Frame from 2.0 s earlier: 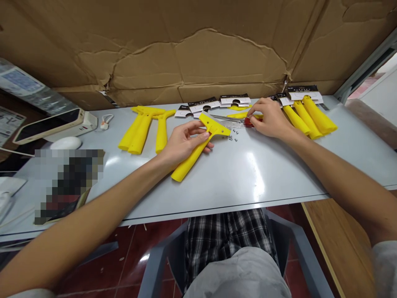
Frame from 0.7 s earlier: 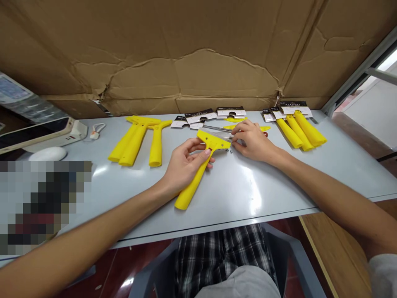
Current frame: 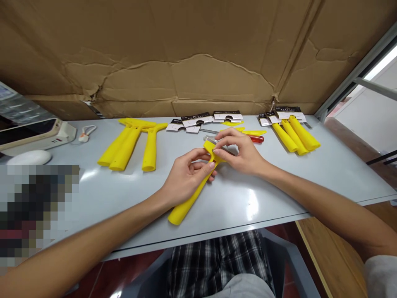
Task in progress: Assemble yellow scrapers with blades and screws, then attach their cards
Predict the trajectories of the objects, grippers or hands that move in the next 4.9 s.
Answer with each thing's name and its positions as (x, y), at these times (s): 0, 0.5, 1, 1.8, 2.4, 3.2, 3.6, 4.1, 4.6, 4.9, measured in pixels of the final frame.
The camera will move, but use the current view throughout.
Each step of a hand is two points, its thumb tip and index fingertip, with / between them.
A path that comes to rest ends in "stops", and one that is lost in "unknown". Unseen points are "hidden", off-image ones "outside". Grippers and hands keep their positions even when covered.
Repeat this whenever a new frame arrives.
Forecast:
yellow scraper handle: (197, 190) (195, 178) (193, 173) (192, 173) (189, 172) (189, 173) (189, 172) stops
metal scraper blade: (220, 145) (215, 140) (210, 137) (209, 135) stops
red-handled screwdriver: (240, 136) (240, 136) (235, 137) (238, 127) (241, 122) (244, 121) (243, 123) (239, 125) stops
left hand: (221, 163)/(215, 157) (213, 154)/(207, 151) (208, 151)/(203, 147) (209, 149)/(202, 147) (206, 146)/(199, 145) (207, 146)/(199, 146) (201, 147)/(198, 144) stops
right hand: (215, 151)/(214, 152) (239, 124)/(238, 127) (248, 126)/(248, 129) (250, 130)/(246, 129) (261, 116)/(259, 118) (263, 116)/(261, 118) (262, 117)/(259, 119) (257, 119)/(256, 121) stops

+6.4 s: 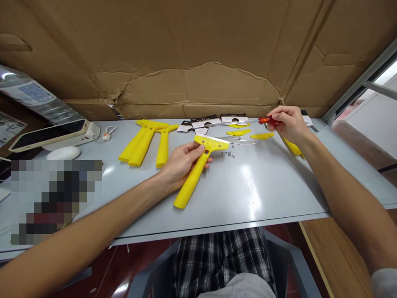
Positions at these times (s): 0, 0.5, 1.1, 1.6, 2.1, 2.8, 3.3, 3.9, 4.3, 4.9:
red-handled screwdriver: (251, 122) (252, 122) (251, 125) (248, 128) (246, 128) stops
right hand: (269, 117)/(269, 118) (271, 118)/(270, 118) (270, 119)/(269, 119) (265, 119)/(268, 120) (262, 121)/(266, 121) stops

